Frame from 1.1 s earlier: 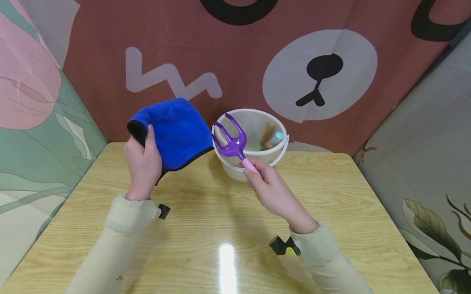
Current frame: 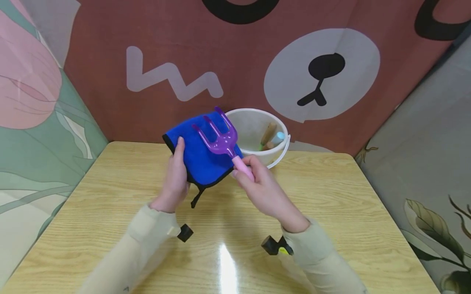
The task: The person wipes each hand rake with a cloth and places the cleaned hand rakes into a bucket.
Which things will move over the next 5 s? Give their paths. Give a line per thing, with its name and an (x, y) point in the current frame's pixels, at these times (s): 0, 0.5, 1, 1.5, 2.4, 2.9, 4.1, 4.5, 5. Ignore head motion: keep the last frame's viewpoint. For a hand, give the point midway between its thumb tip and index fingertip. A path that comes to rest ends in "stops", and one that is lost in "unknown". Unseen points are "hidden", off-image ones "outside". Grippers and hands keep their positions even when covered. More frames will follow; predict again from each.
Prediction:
blue cloth with black trim: (204, 153) (218, 157) (226, 160) (215, 155) (189, 133) (181, 127) (211, 149) (219, 154) (221, 155)
purple hand rake with pink handle: (227, 145) (226, 145) (225, 145) (222, 151) (216, 158) (213, 161) (217, 149) (219, 145) (219, 145)
left hand: (186, 134) (205, 143) (219, 157) (201, 147) (178, 130) (166, 122) (196, 141) (207, 151) (210, 152)
right hand: (236, 170) (235, 170) (234, 173) (232, 179) (227, 184) (225, 188) (228, 180) (228, 176) (228, 176)

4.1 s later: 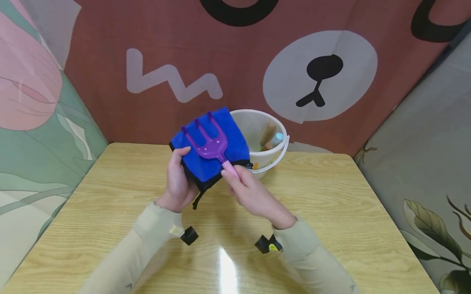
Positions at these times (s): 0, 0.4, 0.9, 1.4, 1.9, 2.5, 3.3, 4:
blue cloth with black trim: (210, 149) (218, 154) (221, 155) (207, 148) (192, 135) (183, 136) (159, 136) (159, 151)
purple hand rake with pink handle: (216, 149) (218, 146) (218, 145) (216, 152) (214, 157) (211, 160) (242, 137) (261, 110)
left hand: (196, 142) (206, 152) (210, 152) (191, 138) (182, 129) (177, 127) (137, 126) (137, 134)
right hand: (227, 180) (227, 176) (227, 176) (226, 180) (224, 184) (222, 187) (252, 162) (275, 126)

